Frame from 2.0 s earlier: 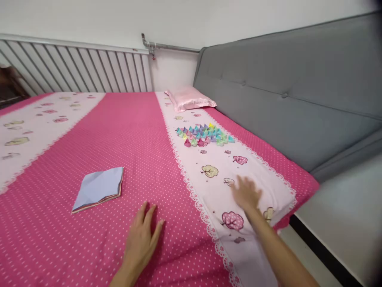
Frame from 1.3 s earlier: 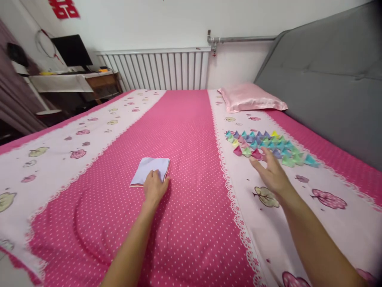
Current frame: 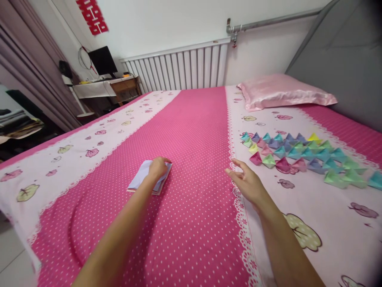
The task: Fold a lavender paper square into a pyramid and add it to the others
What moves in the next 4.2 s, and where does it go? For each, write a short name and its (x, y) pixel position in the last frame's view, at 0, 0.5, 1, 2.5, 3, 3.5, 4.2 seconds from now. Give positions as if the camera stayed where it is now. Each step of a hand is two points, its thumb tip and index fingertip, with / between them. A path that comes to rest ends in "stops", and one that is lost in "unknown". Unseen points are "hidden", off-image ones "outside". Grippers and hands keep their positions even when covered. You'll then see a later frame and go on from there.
lavender paper square: (149, 175) (149, 174) (150, 174) (215, 176) (216, 174) (215, 171) (218, 179)
left hand: (164, 166)/(170, 162) (165, 165)/(165, 162) (164, 184)/(157, 180) (233, 196)/(233, 186) (222, 179)/(218, 166) (220, 182)/(220, 166) (211, 203)/(207, 167)
right hand: (227, 168)/(231, 159) (229, 167)/(232, 158) (229, 168)/(232, 159) (235, 171)/(242, 161) (229, 168)/(232, 156) (210, 173)/(214, 164) (231, 174)/(238, 161)

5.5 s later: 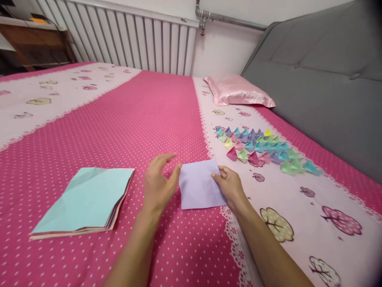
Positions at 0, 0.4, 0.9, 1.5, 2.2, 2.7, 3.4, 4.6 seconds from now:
lavender paper square: (201, 184) (196, 184) (194, 180) (195, 181) (195, 183) (196, 184) (197, 185) (196, 163)
left hand: (181, 165)/(177, 155) (203, 190)/(203, 175) (201, 191)/(196, 171) (194, 186)/(189, 168) (170, 169)/(167, 163) (186, 175)/(176, 166) (188, 176)/(192, 173) (180, 159)/(189, 160)
right hand: (211, 172)/(211, 167) (207, 177)/(209, 167) (193, 184)/(194, 160) (190, 182)/(191, 169) (224, 175)/(218, 161) (216, 187)/(203, 172) (210, 183)/(207, 181) (207, 168)/(205, 172)

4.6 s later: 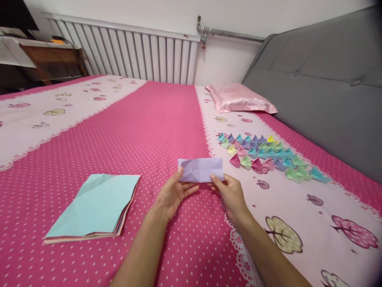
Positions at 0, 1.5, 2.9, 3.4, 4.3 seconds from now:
lavender paper square: (201, 170) (191, 193) (205, 187) (212, 188) (209, 187)
left hand: (185, 166)/(193, 167) (193, 179)/(194, 177) unknown
right hand: (211, 175)/(210, 179) (207, 194)/(198, 177) (205, 188)/(210, 163) (217, 174)/(215, 179) (210, 180)/(209, 182)

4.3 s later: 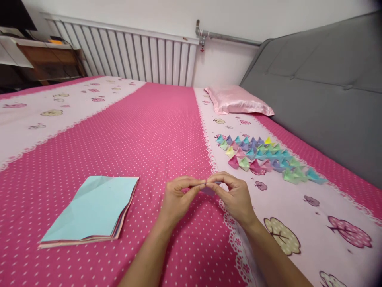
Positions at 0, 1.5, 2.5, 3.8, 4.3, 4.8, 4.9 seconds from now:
lavender paper square: (208, 189) (212, 200) (212, 181) hidden (179, 183) (189, 183) (188, 183)
left hand: (205, 186)/(207, 184) (209, 193)/(200, 208) (200, 178)/(195, 171) unknown
right hand: (209, 182)/(208, 183) (204, 187)/(203, 190) (213, 179)/(211, 172) (196, 212)/(204, 175) (169, 250)/(174, 191) (200, 191)/(206, 175) (204, 186)/(207, 172)

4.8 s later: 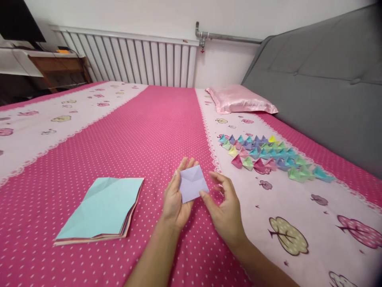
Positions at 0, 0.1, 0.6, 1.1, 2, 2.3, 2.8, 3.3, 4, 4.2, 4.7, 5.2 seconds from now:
lavender paper square: (193, 183) (192, 183) (194, 186) (210, 178) (192, 175) (188, 176) (192, 178) (192, 177) (194, 181) stops
left hand: (179, 170)/(185, 158) (178, 169)/(184, 158) (182, 171)/(191, 167) (200, 178)/(195, 163) (188, 173)/(193, 171) (184, 172)/(187, 167) (189, 174)/(197, 169) stops
right hand: (204, 190)/(209, 175) (207, 186)/(210, 172) (207, 183)/(200, 182) (213, 180)/(214, 171) (206, 189)/(209, 164) (209, 198)/(199, 178) (209, 191)/(203, 183) (214, 187)/(208, 182) (218, 187)/(212, 186) (216, 187)/(211, 184) (224, 181)/(216, 183) (222, 185)/(214, 183)

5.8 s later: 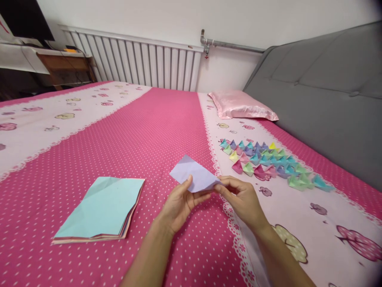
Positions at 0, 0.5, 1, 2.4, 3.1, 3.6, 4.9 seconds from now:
lavender paper square: (194, 175) (195, 176) (197, 176) (191, 170) (205, 174) (209, 175) (208, 179)
left hand: (196, 177)/(205, 175) (207, 184)/(211, 183) (208, 185)/(209, 187) (200, 180)/(200, 186) (203, 186)/(197, 168) (200, 180)/(201, 175) (210, 186)/(214, 182)
right hand: (217, 187)/(213, 188) (214, 186)/(219, 187) (219, 184)/(226, 172) (223, 179)/(227, 163) (216, 192)/(207, 180) (219, 190)/(214, 189) (218, 185)/(219, 190)

